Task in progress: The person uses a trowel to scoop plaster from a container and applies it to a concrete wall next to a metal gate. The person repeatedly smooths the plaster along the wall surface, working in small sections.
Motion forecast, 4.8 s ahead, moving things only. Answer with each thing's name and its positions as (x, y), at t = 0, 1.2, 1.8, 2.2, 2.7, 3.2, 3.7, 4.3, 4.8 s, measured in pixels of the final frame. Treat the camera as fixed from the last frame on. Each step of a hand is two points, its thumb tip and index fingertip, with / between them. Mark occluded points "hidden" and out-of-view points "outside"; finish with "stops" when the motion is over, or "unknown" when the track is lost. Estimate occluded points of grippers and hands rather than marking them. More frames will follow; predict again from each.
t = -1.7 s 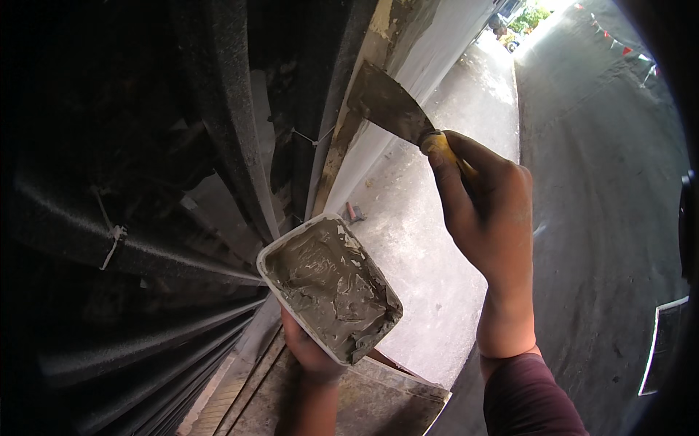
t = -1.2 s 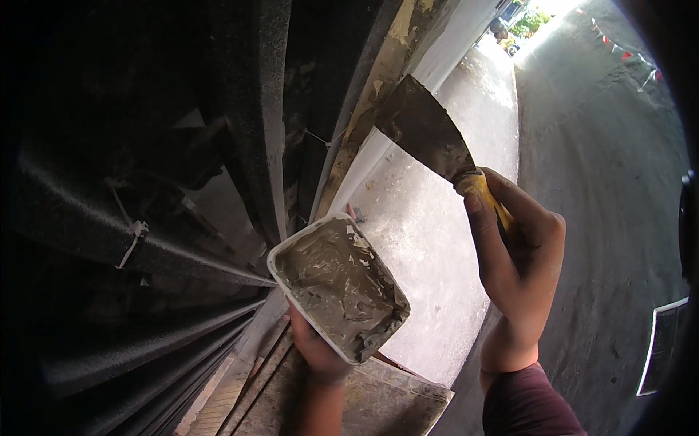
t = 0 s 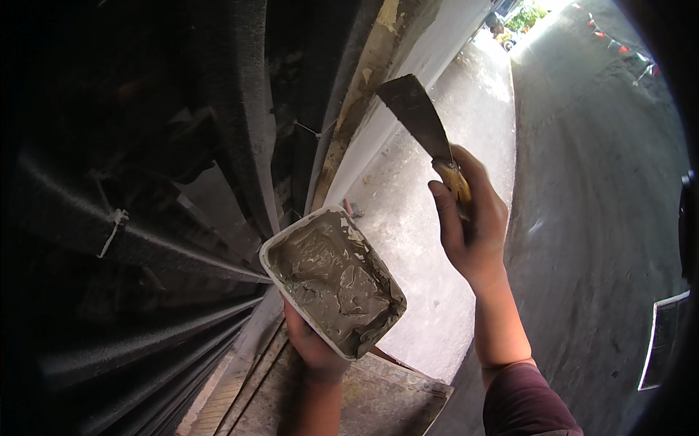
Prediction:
yellow-handled putty trowel: (435, 147) (428, 138) (417, 101) (422, 125) (452, 168) (416, 124) (430, 142) (443, 146) (417, 108)
left hand: (336, 304)/(309, 265) (344, 309)/(301, 267) (320, 306)/(306, 267) (352, 312)/(303, 267) (361, 308)/(305, 259) (316, 296)/(308, 252) (357, 304)/(305, 253) (341, 302)/(306, 254) (367, 310)/(304, 257)
right hand: (437, 185)/(447, 141) (433, 173)/(422, 141) (445, 131)/(412, 104) (460, 184)/(427, 127) (486, 231)/(447, 172) (459, 181)/(407, 126) (478, 210)/(424, 151) (477, 208)/(435, 149) (460, 177)/(418, 113)

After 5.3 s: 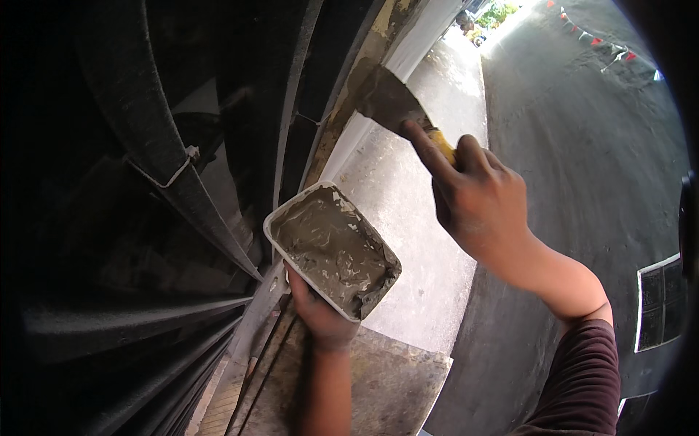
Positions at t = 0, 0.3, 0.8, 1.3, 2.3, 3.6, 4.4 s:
yellow-handled putty trowel: (411, 118) (403, 101) (416, 150) (411, 107) (387, 119) (381, 154) (419, 171)
left hand: (341, 267)/(304, 229) (352, 272)/(303, 232) (347, 270)/(302, 231) (358, 274)/(295, 234) (340, 267)/(300, 233) (372, 278)/(300, 237) (356, 272)/(298, 235)
right hand: (445, 172)/(407, 123) (440, 152)/(399, 108) (445, 175)/(438, 147) (438, 124)/(429, 124) (407, 145)/(409, 145) (398, 184)/(401, 179) (431, 198)/(428, 191)

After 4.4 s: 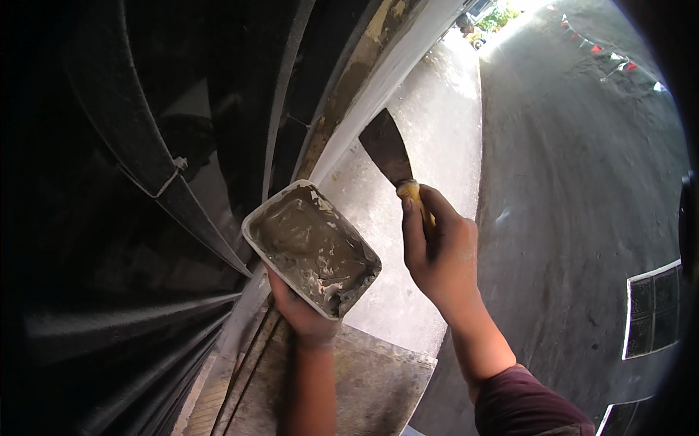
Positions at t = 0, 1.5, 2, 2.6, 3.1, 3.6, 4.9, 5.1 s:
white plastic tub of plaster: (311, 249) (308, 250) (307, 250) (305, 252) (305, 272) (300, 276) (282, 290) (282, 290)
yellow-handled putty trowel: (399, 173) (361, 183) (359, 164) (373, 151) (344, 124) (389, 143) (343, 183) (317, 151)
left hand: (335, 272)/(280, 234) (333, 278)/(272, 241) (317, 275)/(278, 238) (299, 276)/(279, 240) (266, 300)/(277, 269) (261, 306)/(270, 276) (245, 327)/(260, 290) (244, 326)/(260, 289)
right hand: (410, 200)/(408, 193) (370, 210)/(380, 205) (369, 190)/(375, 182) (391, 156)/(387, 145) (360, 124)/(355, 113) (403, 152)/(398, 144) (328, 203)/(337, 185) (304, 178)/(317, 163)

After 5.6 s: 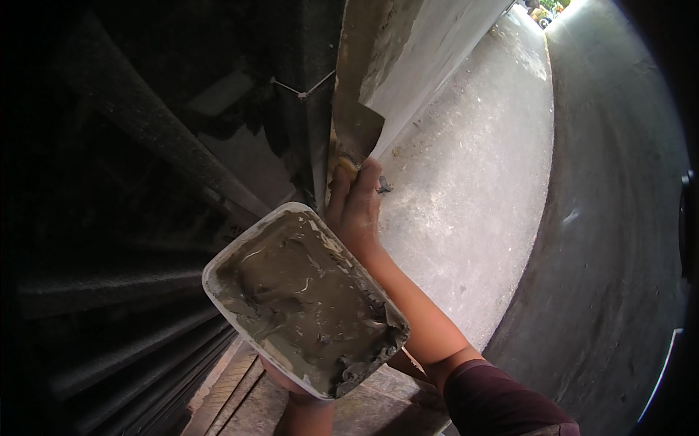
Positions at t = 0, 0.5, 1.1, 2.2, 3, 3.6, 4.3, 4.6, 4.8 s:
white plastic tub of plaster: (305, 300) (309, 297) (288, 296) (322, 292) (308, 287) (307, 285) (292, 284) (298, 284) (300, 285)
yellow-handled putty trowel: (352, 148) (374, 198) (397, 205) (432, 273) (428, 269) (410, 338) (372, 84) (361, 133) (365, 170)
left hand: (256, 341)/(278, 301) (251, 340)/(278, 297) (248, 329)/(276, 295) (276, 327)/(299, 274) (309, 338)/(278, 277) (306, 324)/(280, 268) (281, 330)/(262, 279) (278, 327)/(273, 285) (321, 336)/(270, 290)
right hand: (336, 172)/(356, 156) (371, 214)/(376, 202) (410, 213)/(419, 180) (437, 272)/(444, 280) (429, 313)/(432, 282) (427, 356)/(409, 345) (362, 143)/(370, 93) (364, 175)/(361, 137) (370, 203)/(366, 171)

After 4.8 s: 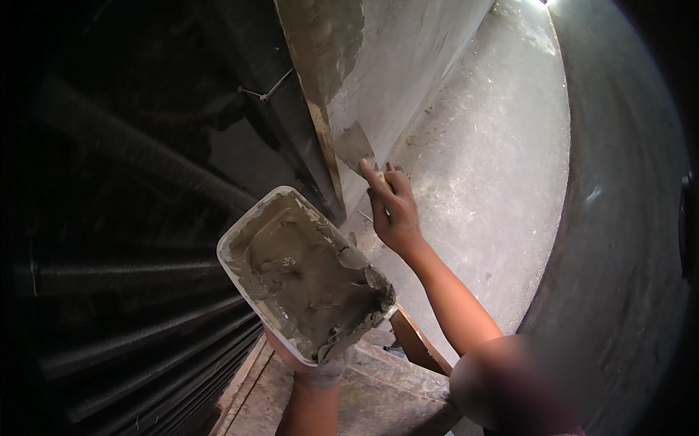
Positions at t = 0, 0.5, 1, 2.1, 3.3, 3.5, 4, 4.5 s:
yellow-handled putty trowel: (364, 160) (359, 142) (365, 148) (401, 197) (343, 126) (359, 137) (348, 137) (365, 145)
left hand: (325, 324)/(278, 282) (351, 319)/(278, 287) (295, 326)/(281, 280) (343, 338)/(285, 293) unknown
right hand: (373, 192)/(364, 161) (361, 182)/(357, 147) (343, 183)/(372, 151) (392, 214)/(406, 187) (339, 153)/(361, 110) (349, 160)/(375, 118) (348, 159)/(368, 115) (364, 166)/(382, 124)

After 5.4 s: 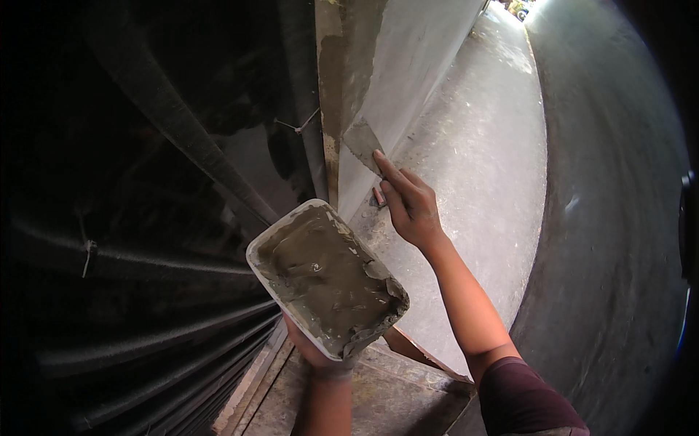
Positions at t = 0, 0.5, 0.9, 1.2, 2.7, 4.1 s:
white plastic tub of plaster: (327, 279) (324, 280) (326, 277) (326, 276) (466, 382) (587, 122)
yellow-handled putty trowel: (372, 158) (365, 161) (395, 96) (380, 115) hidden (539, 175)
left hand: (290, 317)/(300, 273) (309, 325)/(295, 279) (303, 308)/(303, 265) (336, 310)/(303, 267) (437, 405)/(464, 363) (595, 157)/(581, 108)
right hand: (386, 181)/(380, 146) (376, 183)/(375, 151) (393, 142)/(399, 92) (393, 157)/(388, 115) (531, 354)/(529, 354) (534, 174)/(533, 179)

